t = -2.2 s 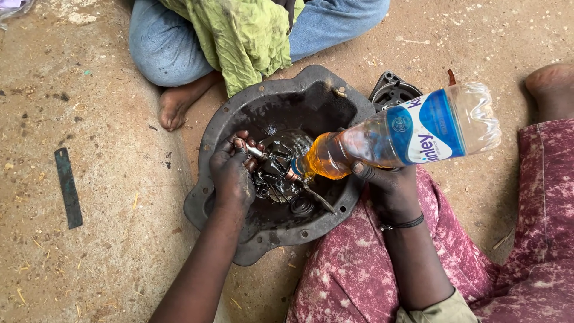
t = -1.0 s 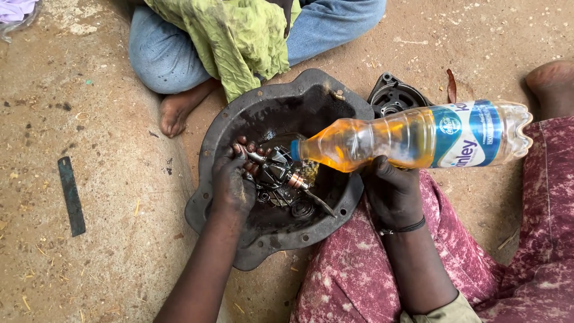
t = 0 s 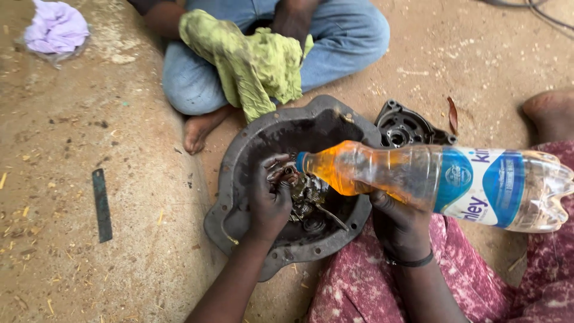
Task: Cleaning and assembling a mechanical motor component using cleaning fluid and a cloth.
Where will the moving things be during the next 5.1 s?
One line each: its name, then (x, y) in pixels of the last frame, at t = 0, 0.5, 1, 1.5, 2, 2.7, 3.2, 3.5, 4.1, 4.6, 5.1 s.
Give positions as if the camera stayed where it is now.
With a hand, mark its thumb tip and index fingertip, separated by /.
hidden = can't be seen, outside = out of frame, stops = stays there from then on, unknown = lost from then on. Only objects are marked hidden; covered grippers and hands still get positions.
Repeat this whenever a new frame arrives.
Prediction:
plastic bottle of orange fluid: (430, 179) (428, 175) (419, 166) (412, 160) (407, 160) (401, 164) (410, 157) (408, 158) (408, 153) (412, 146) (419, 146)
metal rotor with shaft: (300, 188) (298, 188) (298, 188) (294, 188) (290, 184) (287, 186) (291, 180) (291, 180) (294, 182) (281, 180) (267, 171)
left hand: (284, 179)/(284, 158) (283, 178)/(284, 161) (286, 178)/(288, 167) (281, 176)/(279, 172) (278, 176)/(274, 174) (283, 174)/(271, 179) (275, 173)/(266, 178) (279, 174)/(269, 181) (283, 177)/(273, 187) (274, 172)/(265, 181) (259, 160)/(239, 187)
right hand: (375, 193)/(393, 154) (371, 191)/(379, 156) (375, 185)/(389, 151) (377, 180)/(387, 149) (373, 182)/(385, 149) (364, 191)/(373, 153) (378, 174)/(385, 145) (378, 171)/(391, 144) (381, 166)/(389, 139) (439, 148)/(399, 131) (443, 148)/(404, 131)

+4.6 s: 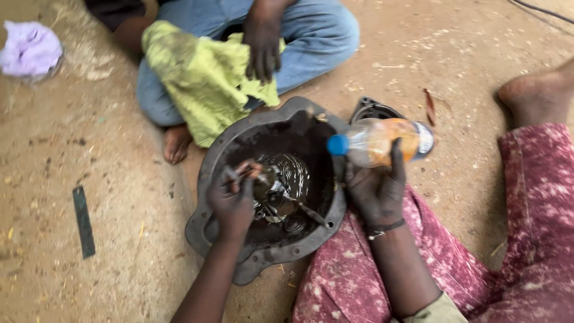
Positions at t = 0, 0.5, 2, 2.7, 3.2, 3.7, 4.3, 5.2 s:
plastic bottle of orange fluid: (380, 143) (400, 145) (403, 152) (476, 156) (484, 170) (494, 165) (505, 165) (482, 164)
metal rotor with shaft: (263, 182) (245, 174) (257, 170) (253, 89) stops
slotted metal motor end housing: (374, 112) (374, 112) (374, 112) (374, 112) (374, 112) (374, 112) (388, 133) (312, 193)
left hand: (253, 174)/(244, 184) (232, 164)/(213, 190) (240, 154)/(220, 181) (239, 152)/(228, 144) (313, 167)/(316, 158) (380, 145)/(387, 155) (373, 141)/(372, 145) (284, 202)/(279, 208)
right hand: (403, 143)/(369, 129) (406, 143)/(372, 128) (411, 150)/(374, 137) (505, 159)/(459, 131) (511, 177)/(466, 156) (510, 175)/(476, 147) (515, 173)/(477, 146) (505, 170)/(472, 144)

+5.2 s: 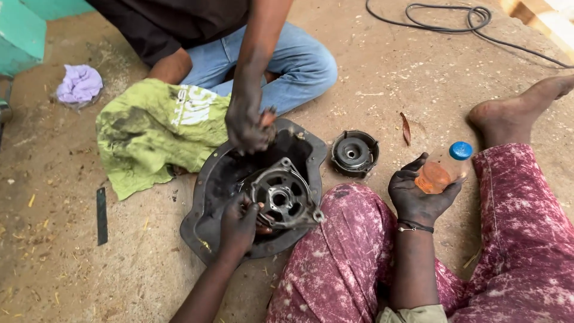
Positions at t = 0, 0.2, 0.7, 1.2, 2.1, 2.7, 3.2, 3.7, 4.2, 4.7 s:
plastic bottle of orange fluid: (438, 173) (434, 174) (436, 174) (453, 166) (407, 166) stops
slotted metal motor end housing: (282, 196) (260, 190) (263, 188) (242, 188) (230, 175) (240, 178) (212, 180) (235, 185) (252, 194) (249, 194)
grimy toothbrush: (287, 218) (287, 218) (287, 218) hidden hidden hidden (235, 235) (282, 183) (288, 173) (286, 174)
left hand: (259, 204)/(254, 210) (235, 196)/(238, 200) (252, 200)/(244, 198) (249, 198)/(238, 182) (253, 190)/(234, 167) (254, 192)/(246, 176) (225, 187)/(207, 166) (235, 194)/(220, 166) (253, 208)/(242, 179) (246, 205)/(240, 184)
right hand: (465, 180)/(436, 157) (464, 181)/(431, 158) (465, 181)/(434, 157) (453, 195)/(428, 166) (362, 157)/(348, 164) (308, 169)/(305, 171) (244, 238)/(244, 234) (278, 190)/(286, 186) (294, 174)/(299, 180) (292, 176)/(296, 180)

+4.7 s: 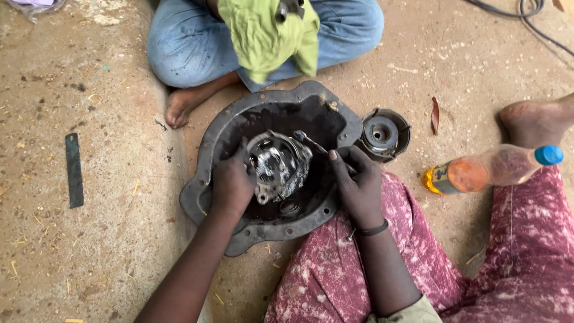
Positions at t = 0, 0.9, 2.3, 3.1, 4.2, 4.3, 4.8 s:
left hand: (256, 173)/(250, 147) (264, 175)/(256, 158) (256, 176)/(251, 154) (260, 178)/(256, 154) (256, 173)/(251, 155) (259, 177)/(255, 162) (253, 172)/(245, 148)

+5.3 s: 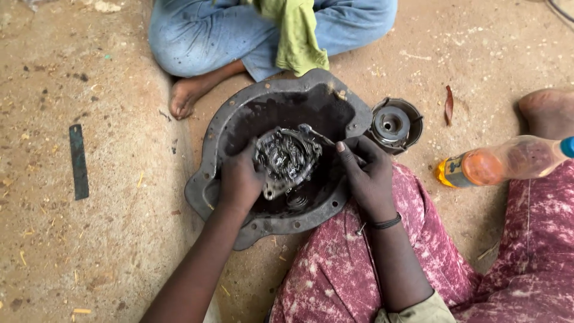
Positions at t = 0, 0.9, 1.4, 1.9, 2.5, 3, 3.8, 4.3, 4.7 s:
slotted metal motor end housing: (284, 159) (288, 161) (282, 152) (282, 140) (263, 142) (268, 140) (272, 141) stops
grimy toothbrush: (326, 140) (326, 142) (326, 141) (325, 147) (324, 153) (322, 157) (305, 170) (307, 167) (315, 168)
left hand: (262, 167)/(256, 141) (268, 173)/(263, 148) (268, 165)/(254, 144) (273, 171)/(236, 136) (269, 151)/(247, 128) (266, 152)/(260, 126) (269, 153)/(264, 125) stops
right hand: (340, 146)/(341, 152) (339, 147)/(339, 151) (341, 145)/(340, 150) (339, 150)/(338, 146) (315, 169)/(325, 169) (332, 169)/(340, 159) (320, 183)/(319, 178) (318, 180)/(322, 171) (316, 174)/(325, 161)

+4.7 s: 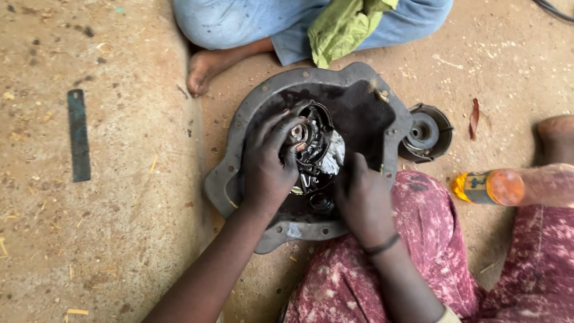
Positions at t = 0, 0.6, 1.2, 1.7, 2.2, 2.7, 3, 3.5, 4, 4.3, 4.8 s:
slotted metal motor end housing: (307, 135) (310, 136) (309, 136) (311, 133) (313, 140) (308, 147) stops
grimy toothbrush: (339, 165) (337, 136) (336, 145) (335, 139) (339, 144) (333, 163) (323, 169) (323, 168) (338, 157) (325, 162) (310, 162)
left hand: (293, 146)/(299, 117) (312, 153)/(302, 123) (307, 154)/(299, 127) (304, 153)/(300, 127) (293, 148)/(297, 119) (291, 145)/(298, 116) (292, 149)/(300, 117) (296, 149)/(301, 114) (302, 169)/(291, 102) (302, 168)/(297, 104) (310, 166)/(297, 105)
right hand: (340, 173)/(351, 159) (330, 166)/(339, 146) (328, 163)/(330, 162) (331, 164)/(332, 151) (353, 156)/(350, 150) (341, 180)/(346, 178) (334, 183)/(340, 182) (341, 182)/(346, 176) (349, 171)/(353, 170) (331, 190)/(335, 178) (316, 191)/(320, 179)

